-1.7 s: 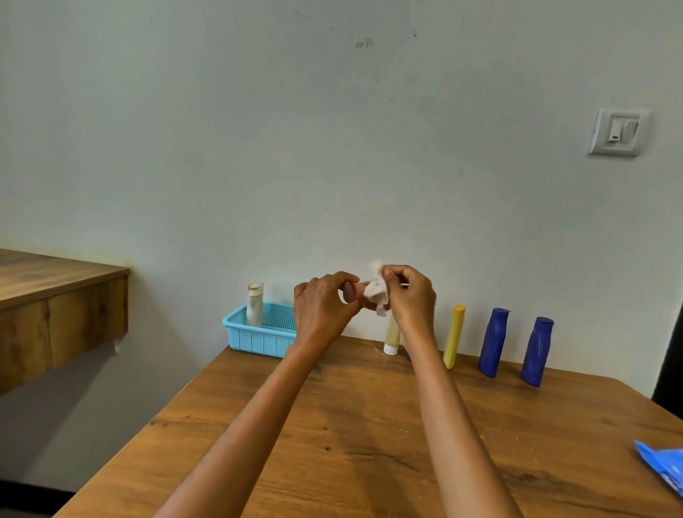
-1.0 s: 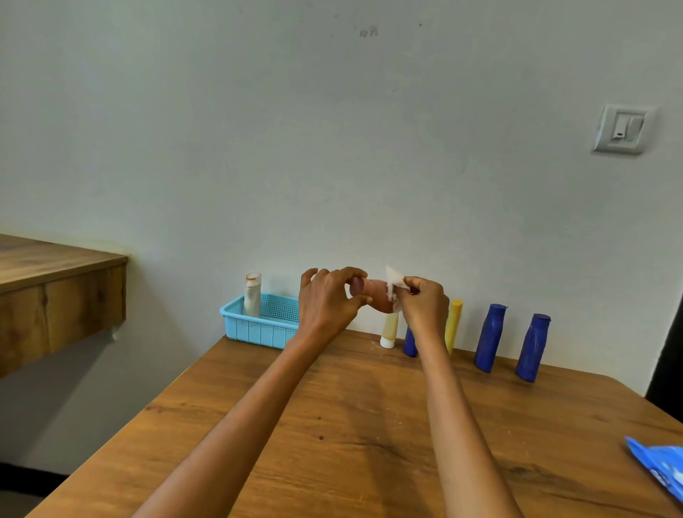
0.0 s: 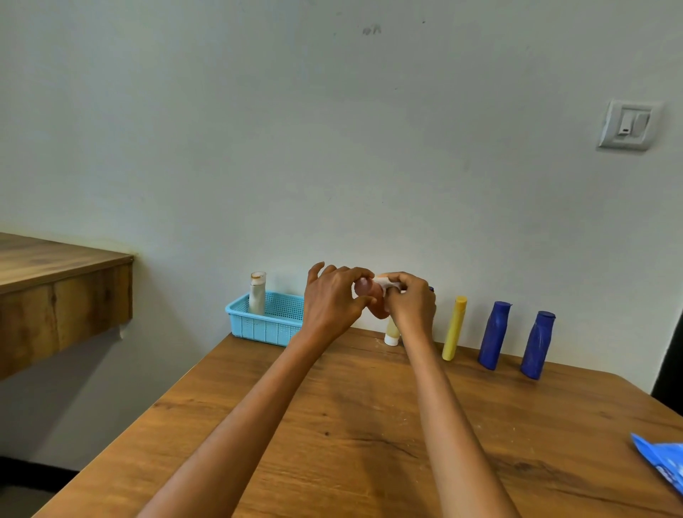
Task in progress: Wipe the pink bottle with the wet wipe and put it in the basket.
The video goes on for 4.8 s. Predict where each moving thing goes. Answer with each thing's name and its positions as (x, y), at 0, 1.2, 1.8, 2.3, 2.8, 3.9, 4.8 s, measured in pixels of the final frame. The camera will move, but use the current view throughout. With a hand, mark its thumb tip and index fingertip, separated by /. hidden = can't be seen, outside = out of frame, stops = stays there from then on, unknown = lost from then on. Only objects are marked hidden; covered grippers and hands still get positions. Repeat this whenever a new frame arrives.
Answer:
pink bottle: (375, 298) (382, 291) (343, 281) (365, 299) (351, 287) (350, 305) (333, 290)
white wet wipe: (385, 283) (408, 294) (365, 271) (387, 273) (368, 290) (380, 336) (351, 311)
left hand: (374, 291)/(369, 269) (379, 286)/(369, 263) (327, 272)/(323, 280) (360, 294)/(358, 307) (345, 288)/(354, 304) (353, 285)/(340, 273) (343, 275)/(332, 271)
right hand: (395, 281)/(387, 274) (409, 286)/(407, 289) (366, 268)/(371, 258) (390, 274)/(392, 262) (375, 280)/(370, 275) (341, 303)/(346, 305) (350, 298)/(341, 300)

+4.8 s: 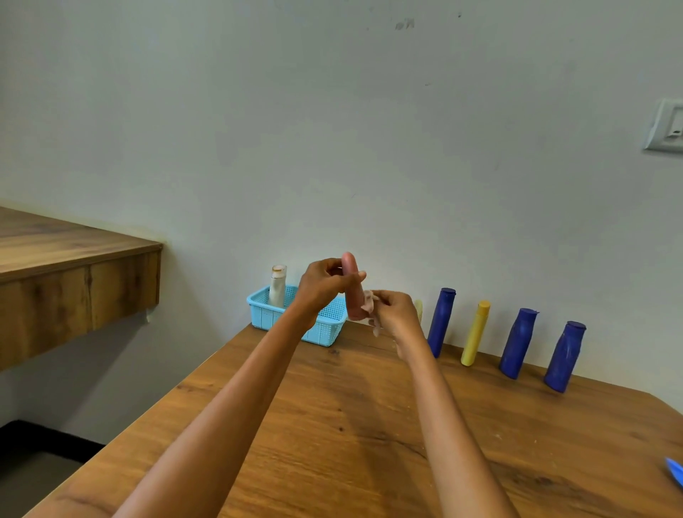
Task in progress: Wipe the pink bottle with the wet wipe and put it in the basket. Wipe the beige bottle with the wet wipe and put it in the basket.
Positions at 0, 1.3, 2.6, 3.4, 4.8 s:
pink bottle: (353, 286) (261, 277) (268, 292) stops
white wet wipe: (370, 309) (310, 275) (384, 287) (426, 281) (403, 269)
beige bottle with white cap: (417, 311) (417, 311) (417, 311) (415, 314) (396, 271)
left hand: (364, 271)/(354, 267) (271, 268)/(253, 257) (368, 304)/(360, 295) (413, 334)/(399, 329) (399, 281)/(392, 261)
right hand: (370, 295)/(360, 297) (311, 269)/(307, 271) (391, 283)/(385, 279) (438, 279)/(428, 269) (403, 266)/(403, 258)

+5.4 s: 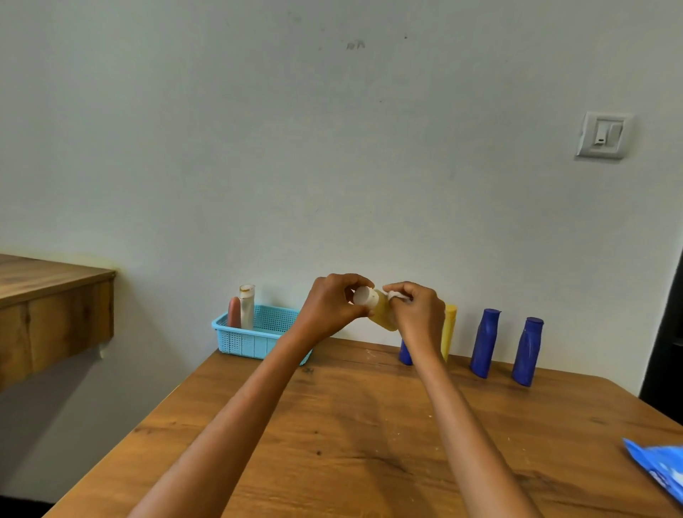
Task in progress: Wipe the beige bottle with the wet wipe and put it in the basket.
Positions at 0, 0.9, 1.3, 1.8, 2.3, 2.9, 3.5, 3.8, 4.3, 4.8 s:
white wet wipe: (396, 296) (387, 289) (400, 302) (383, 291) (377, 292) (376, 302) (377, 304) (370, 302) (357, 311) (392, 309)
beige bottle with white cap: (377, 307) (379, 304) (379, 304) (375, 307) (365, 301) (364, 311) (367, 305) (357, 300) (349, 297) (375, 310)
left hand: (372, 307)/(371, 282) (378, 303)/(371, 283) (376, 302)/(371, 279) (372, 310)/(372, 285) (371, 298)/(361, 282) (363, 314)/(355, 303) (374, 301)/(358, 299) (356, 293)/(343, 294) (355, 299)/(340, 291) (371, 318)/(372, 299)
right hand: (395, 289)/(388, 283) (390, 285)/(390, 279) (401, 296)/(400, 291) (386, 290)/(384, 284) (375, 287)/(374, 275) (381, 304)/(377, 288) (385, 295)/(383, 289) (371, 290)/(371, 292) (360, 297)/(357, 289) (394, 305)/(393, 292)

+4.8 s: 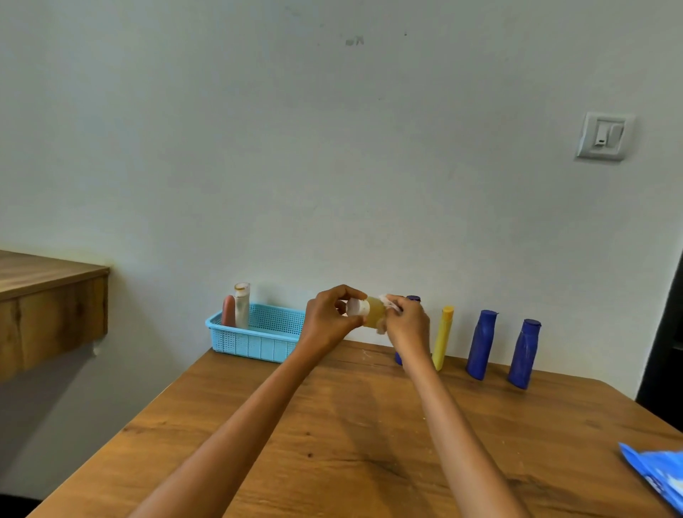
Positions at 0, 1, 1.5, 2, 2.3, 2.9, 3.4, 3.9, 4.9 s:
white wet wipe: (387, 310) (363, 295) (398, 300) (355, 305) (357, 299) (363, 289) (370, 283) (377, 280) (362, 294)
beige bottle with white cap: (369, 311) (352, 298) (374, 302) (346, 305) (348, 301) (370, 285) (363, 291) (367, 292) (363, 298)
left hand: (365, 319)/(367, 299) (358, 302)/(350, 285) (364, 310)/(363, 288) (356, 309)/(336, 280) (358, 306)/(341, 280) (361, 302)/(365, 314) (360, 298)/(367, 318) (360, 299)/(368, 316) (357, 312)/(364, 326)
right hand: (390, 306)/(389, 293) (360, 299)/(358, 290) (404, 298)/(402, 284) (363, 294)/(354, 286) (362, 297)/(358, 286) (375, 295)/(371, 289) (381, 294)/(380, 282) (389, 290)/(387, 277) (375, 298)/(365, 298)

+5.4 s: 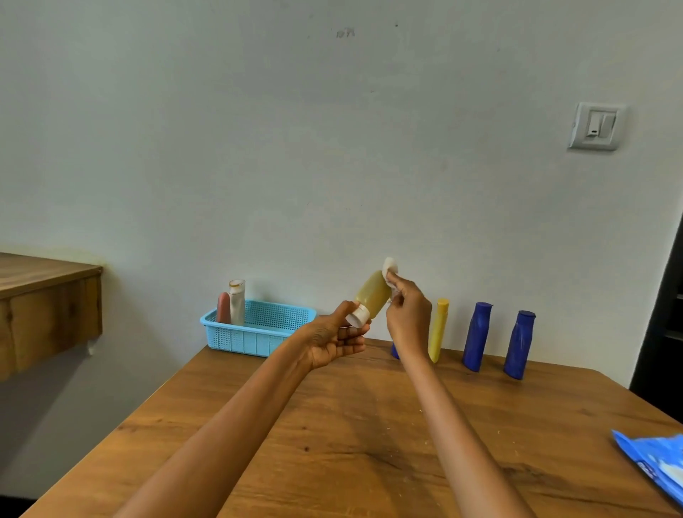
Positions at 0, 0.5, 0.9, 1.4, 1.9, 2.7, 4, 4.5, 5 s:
white wet wipe: (391, 271) (363, 304) (377, 279) (358, 302) (371, 287) (390, 289) (391, 291) (351, 309) (358, 286)
beige bottle with white cap: (371, 296) (362, 298) (361, 295) (344, 291) (360, 299) (368, 308) (366, 308) (351, 296) (359, 305)
left hand: (361, 305)/(368, 323) (352, 309)/(355, 325) (357, 303)/(361, 321) (341, 301)/(344, 317) (359, 308)/(360, 324) (356, 315)/(364, 335) (356, 315)/(359, 334) (345, 305)/(347, 321) (358, 306)/(357, 325)
right hand: (396, 291)/(392, 270) (383, 297)/(367, 296) (382, 297)/(377, 279) (376, 298)/(363, 293) (376, 301)/(371, 283) (394, 300)/(394, 276) (393, 299)/(390, 283) (365, 303)/(349, 303) (363, 302)/(360, 278)

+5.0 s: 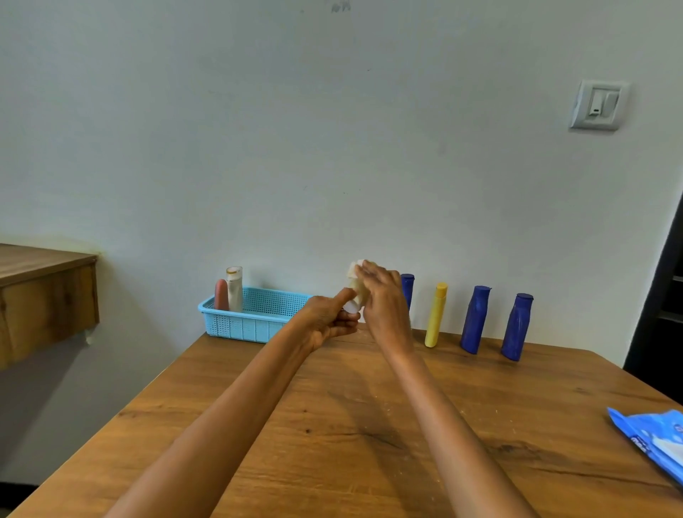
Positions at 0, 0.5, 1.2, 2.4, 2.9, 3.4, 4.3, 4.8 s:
white wet wipe: (356, 270) (401, 281) (371, 310) (375, 279) (366, 300) (359, 316) (362, 303) (392, 290)
beige bottle with white cap: (357, 289) (381, 298) (355, 283) (362, 289) (336, 274) (350, 280) (348, 279) (362, 297)
left hand: (357, 290)/(356, 310) (373, 306)/(370, 325) (358, 294)/(359, 309) (358, 297)/(365, 313) (353, 291)/(352, 298) (366, 302)/(349, 297) (354, 297)/(353, 306) (353, 307)/(362, 324)
right hand: (362, 287)/(358, 262) (404, 284)/(398, 274) (374, 296)/(370, 308) (379, 285)/(378, 270) (371, 291)/(366, 292) (358, 288)/(348, 303) (363, 285)/(357, 281) (404, 280)/(410, 269)

